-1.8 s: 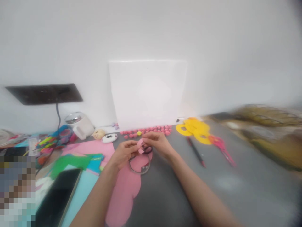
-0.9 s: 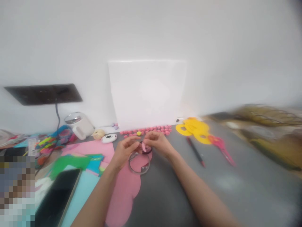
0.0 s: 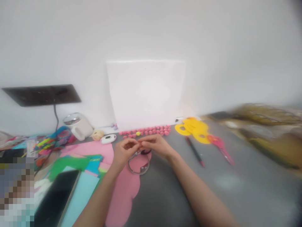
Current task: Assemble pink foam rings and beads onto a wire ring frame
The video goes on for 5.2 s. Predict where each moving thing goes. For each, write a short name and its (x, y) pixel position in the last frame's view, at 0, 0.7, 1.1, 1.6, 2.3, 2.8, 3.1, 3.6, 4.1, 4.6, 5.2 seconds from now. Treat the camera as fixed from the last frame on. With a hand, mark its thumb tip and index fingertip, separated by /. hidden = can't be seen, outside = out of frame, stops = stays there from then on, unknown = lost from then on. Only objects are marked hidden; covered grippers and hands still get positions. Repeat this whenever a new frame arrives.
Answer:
pink paper spiral: (141, 146) (140, 146) (140, 146) (139, 143) (138, 142) stops
left hand: (140, 145)/(138, 145) (142, 145)/(141, 146) (141, 145)/(142, 148) (140, 144)/(138, 140) (139, 143)/(137, 141) (139, 142)/(136, 141) (139, 143)/(136, 141) (139, 143)/(136, 141) (139, 143)/(137, 141) (138, 143)/(136, 136) (138, 142)/(137, 140)

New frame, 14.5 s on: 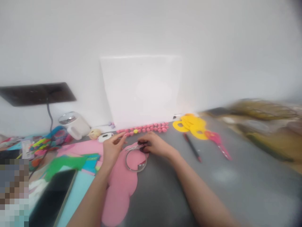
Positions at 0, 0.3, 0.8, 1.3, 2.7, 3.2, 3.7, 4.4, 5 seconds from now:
pink paper spiral: (126, 134) (129, 134) (134, 137) (114, 131) (108, 134) (108, 134) (123, 134) (128, 134) (121, 131)
thin tape roll: (136, 160) (136, 160) (138, 158) (125, 140) (118, 139) (120, 139) (130, 149) stops
black-handled scissors: (141, 148) (149, 139) (146, 145) (148, 131) (132, 144) (135, 144) (141, 144) (143, 147) (142, 152)
left hand: (127, 136)/(126, 133) (130, 136)/(129, 133) (134, 141)/(136, 138) (115, 134)/(112, 129) (109, 134)/(105, 132) (109, 134)/(106, 131) (124, 134)/(122, 132) (128, 136)/(127, 133) (122, 133)/(120, 130)
right hand: (148, 147)/(138, 142) (147, 147)/(145, 140) (149, 149)/(145, 143) (139, 135)/(141, 132) (130, 151)/(129, 141) (134, 148)/(134, 143) (146, 145)/(137, 140) (149, 150)/(139, 147) (151, 154)/(139, 147)

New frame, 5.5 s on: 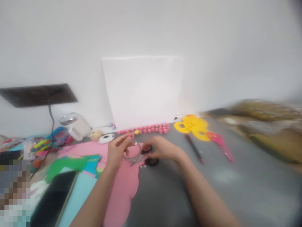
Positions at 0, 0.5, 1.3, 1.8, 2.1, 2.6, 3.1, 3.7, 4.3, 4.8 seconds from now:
pink paper spiral: (132, 135) (133, 137) (136, 139) (137, 141) (138, 142) (138, 142) (138, 140) stops
left hand: (131, 137)/(131, 134) (134, 138)/(133, 135) (134, 139)/(135, 135) (137, 142)/(137, 138) (138, 144)/(138, 140) (139, 144)/(139, 140) (137, 141)/(137, 137) stops
right hand: (149, 154)/(143, 151) (140, 145)/(139, 146) (140, 142)/(142, 144) (142, 144)/(143, 145) (143, 145)/(144, 146) (144, 144)/(142, 145) (140, 142)/(142, 143) (140, 141)/(143, 141) (139, 139)/(141, 140) (141, 140)/(137, 141)

